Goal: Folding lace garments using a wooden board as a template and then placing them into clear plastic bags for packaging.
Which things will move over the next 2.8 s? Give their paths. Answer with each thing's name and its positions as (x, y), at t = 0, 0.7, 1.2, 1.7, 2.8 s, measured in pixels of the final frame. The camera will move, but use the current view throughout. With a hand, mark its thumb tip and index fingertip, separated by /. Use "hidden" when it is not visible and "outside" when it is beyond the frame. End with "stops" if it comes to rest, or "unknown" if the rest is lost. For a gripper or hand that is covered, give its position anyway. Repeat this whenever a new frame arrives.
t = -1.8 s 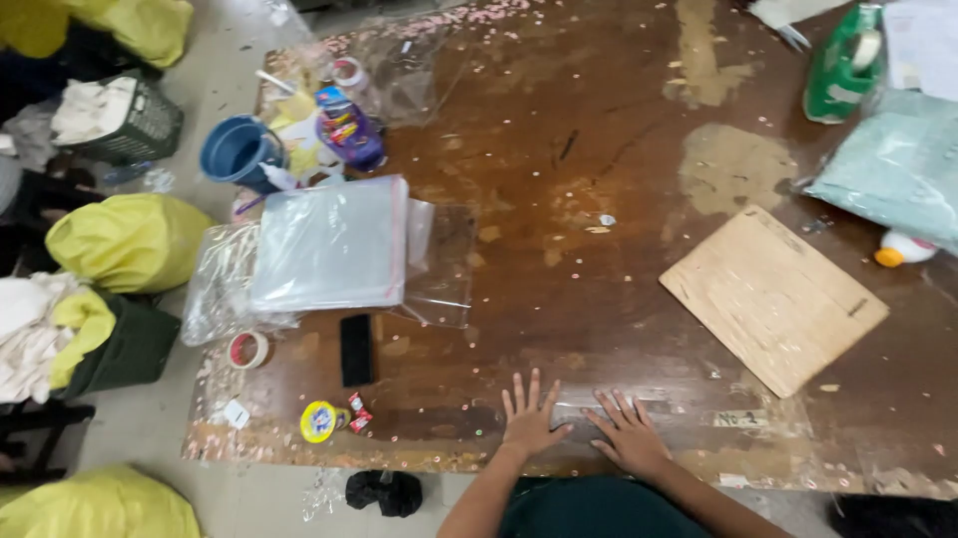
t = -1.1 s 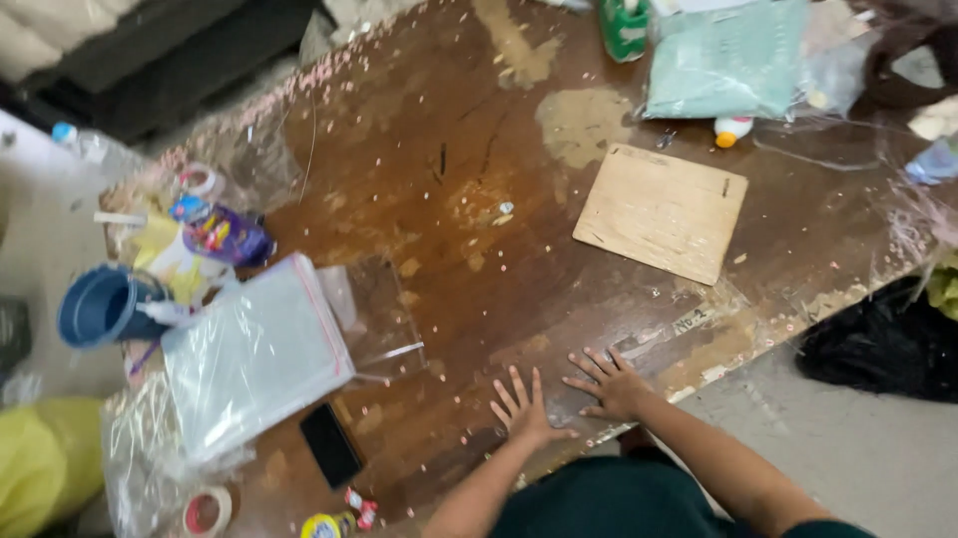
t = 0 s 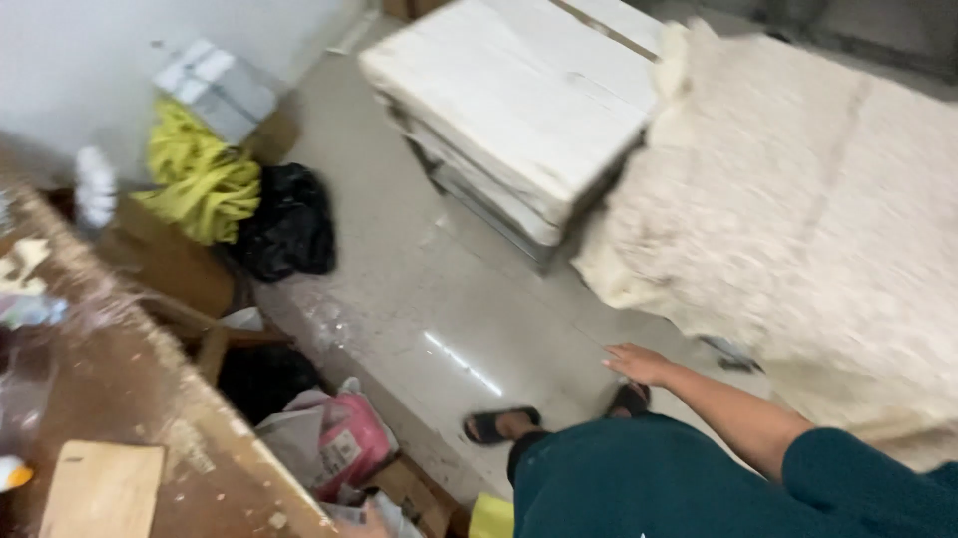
beige lace garment: (816, 209) (816, 209) (816, 209) (781, 197) (834, 171)
left hand: (355, 490)/(331, 502) (866, 208)/(864, 212) (708, 128)/(709, 137) (677, 150)/(666, 140) (652, 227)/(662, 245)
right hand: (598, 367)/(600, 353) (809, 252)/(802, 251) (907, 185)/(931, 198) (915, 224)/(934, 223) outside/(957, 137)

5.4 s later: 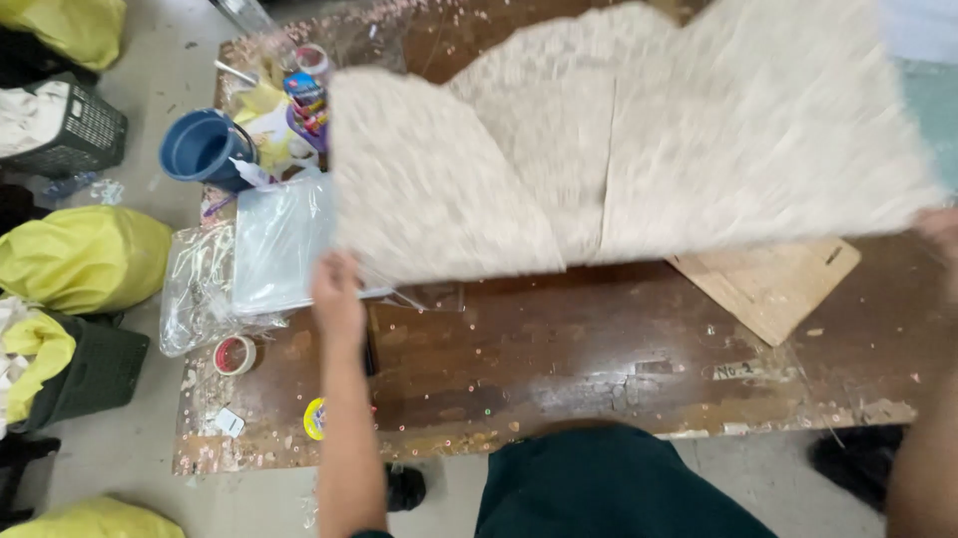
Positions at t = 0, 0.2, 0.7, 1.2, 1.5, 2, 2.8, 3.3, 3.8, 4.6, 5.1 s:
beige lace garment: (614, 157) (581, 222) (579, 232) (591, 255) (590, 255) (593, 278) (588, 274) stops
wooden folding board: (763, 269) (763, 269) (763, 269) (763, 269) (763, 269) (763, 269) (771, 248) (823, 275) (832, 247) (572, 192) (579, 187)
left hand: (347, 257)/(354, 262) (434, 333)/(437, 334) (442, 339)/(445, 342) (457, 371)/(459, 371) (437, 380)/(439, 383) (574, 334)/(569, 306) (598, 316)/(589, 292) (600, 321)/(590, 296) (591, 323)/(588, 299) (526, 222)/(514, 209) (462, 346)/(446, 334)
right hand: (888, 246)/(890, 248) (794, 311)/(789, 309) (784, 307)/(786, 316) (792, 340)/(798, 343) (802, 361)/(806, 357) (649, 348)/(652, 318) (811, 247)/(835, 243) (866, 284)/(887, 305) (873, 315)/(870, 318) (599, 239)/(602, 215) (564, 279)/(565, 254)

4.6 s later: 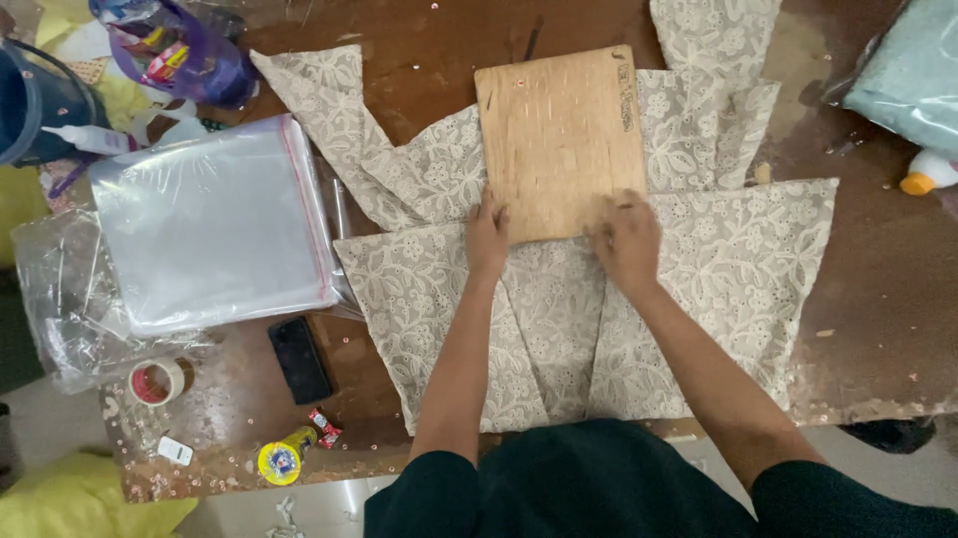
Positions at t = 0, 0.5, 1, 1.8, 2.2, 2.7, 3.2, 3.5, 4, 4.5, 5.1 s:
beige lace garment: (576, 247) (569, 250) (593, 259) (607, 253) (609, 249) (649, 265) (650, 260) (652, 265) (645, 255) stops
left hand: (503, 211)/(485, 188) (432, 380)/(411, 365) (481, 415)/(486, 391) (476, 371)/(461, 374) (459, 394)/(437, 354) (609, 426)/(594, 374) (570, 447)/(551, 405) (535, 438)/(536, 415) (551, 442)/(548, 424) (583, 415)/(591, 386) (585, 421)/(590, 384)
right hand: (598, 225)/(604, 197) (554, 286)/(555, 252) (419, 389)/(417, 356) (411, 279)/(410, 259) (379, 234)/(395, 197) (610, 315)/(624, 287) (606, 427)/(598, 396) (621, 430)/(606, 403) (619, 426)/(608, 411) (470, 291)/(461, 268) (693, 295)/(691, 302)

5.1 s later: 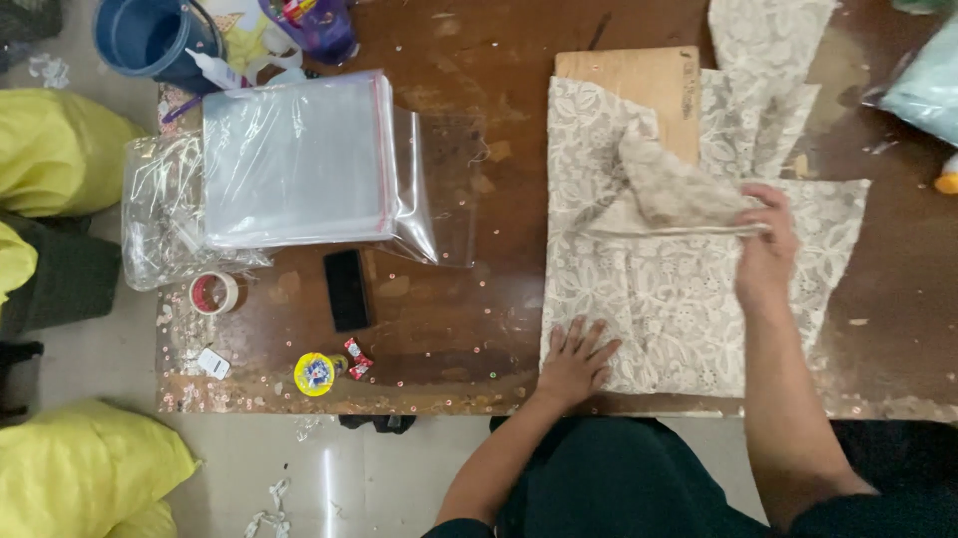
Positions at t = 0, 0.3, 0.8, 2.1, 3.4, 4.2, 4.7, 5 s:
beige lace garment: (681, 239) (697, 252) (725, 261) (689, 254) (655, 244) (674, 220) (624, 220) (612, 241)
left hand: (611, 373)/(619, 341) (621, 378)/(627, 346) (631, 384)/(628, 351) (606, 321)/(608, 314) (607, 373)/(621, 362) (766, 323)/(746, 307) (613, 365)/(605, 358) (609, 370)/(604, 363)
right hand: (732, 227)/(730, 228) (909, 279)/(864, 278) outside (666, 384)/(665, 366) (573, 263)/(581, 220) (779, 148)/(787, 156) (583, 217)/(581, 192) (577, 270)/(575, 245)

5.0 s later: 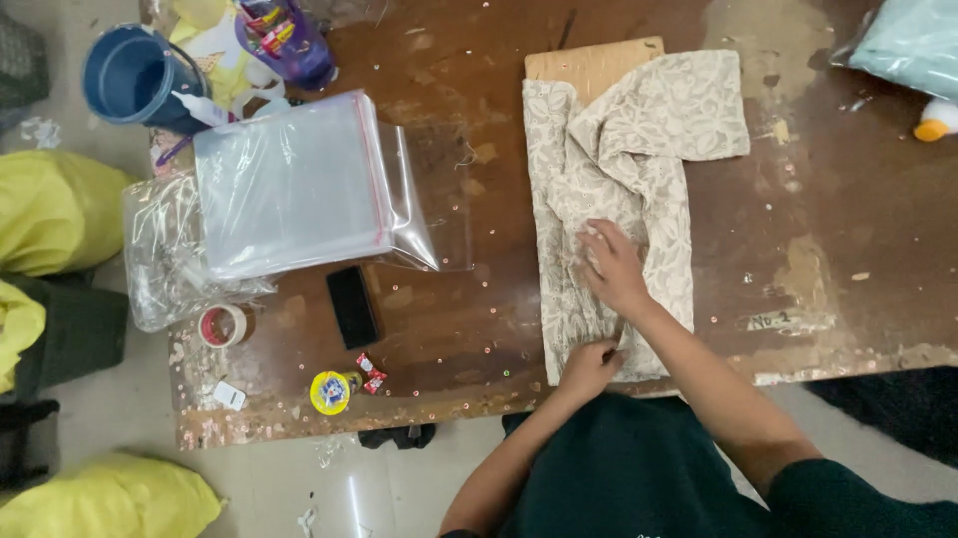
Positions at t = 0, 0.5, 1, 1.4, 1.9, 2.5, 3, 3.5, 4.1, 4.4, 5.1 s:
beige lace garment: (614, 224) (598, 226) (599, 222) (612, 200) (616, 190) (617, 192) (611, 204) (606, 201) (598, 216) (596, 219) (599, 209)
left hand: (626, 351)/(620, 346) (610, 360)/(593, 336) (621, 350)/(618, 322) (606, 242)/(576, 228) (612, 184)/(615, 154) (664, 338)/(663, 302) (643, 255)/(643, 245) (657, 140)/(667, 116) (500, 240)/(486, 248) (452, 217)/(456, 233) (440, 257)/(444, 264)
right hand: (583, 256)/(578, 232) (604, 315)/(605, 285) (613, 331)/(614, 304) (640, 276)/(643, 261) (640, 151)/(643, 128) (625, 238)/(615, 209) (621, 311)/(624, 280) (624, 305)/(629, 268) (620, 308)/(621, 273) (618, 310)/(620, 276) (673, 210)/(686, 175)

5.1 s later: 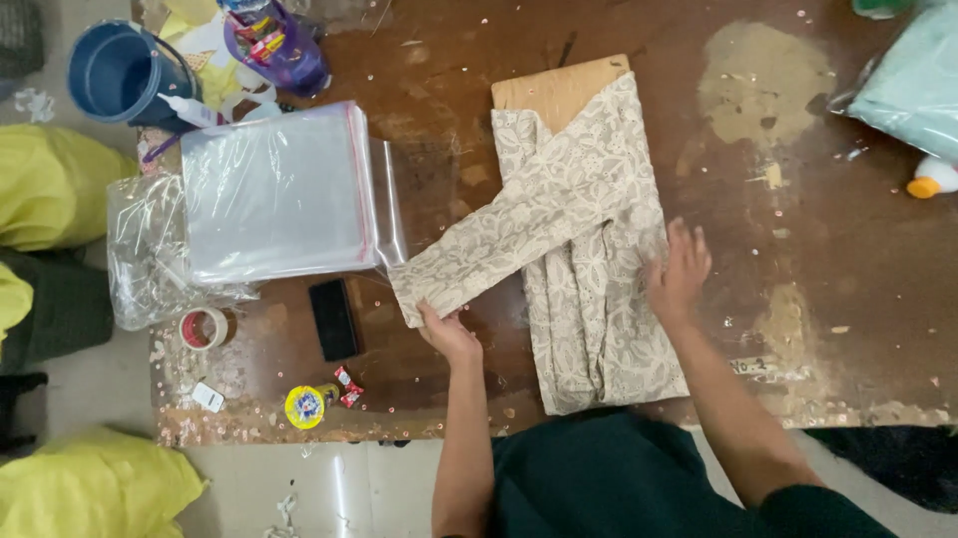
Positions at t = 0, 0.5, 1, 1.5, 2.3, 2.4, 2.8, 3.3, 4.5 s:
beige lace garment: (584, 247) (557, 232) (561, 233) (569, 243) (565, 258) (565, 258) (565, 258) (568, 268) (557, 189)
wooden folding board: (569, 134) (569, 134) (569, 134) (569, 134) (569, 134) (569, 134) (569, 134) (569, 134) (547, 168)
left hand: (416, 295)/(422, 299) (604, 167)/(592, 117) (671, 176)/(670, 152) (529, 171)/(513, 154) (560, 322)/(558, 294) (545, 357)/(539, 327) (501, 367)/(504, 341) (503, 361)/(532, 345) (492, 192)/(471, 185)
right hand: (657, 257)/(672, 223) (540, 236)/(547, 216) (539, 262)/(549, 237) (546, 225)/(550, 236) (613, 328)/(610, 299) (604, 342)/(604, 313) (621, 347)/(615, 317) (643, 307)/(601, 276) (593, 187)/(612, 185)

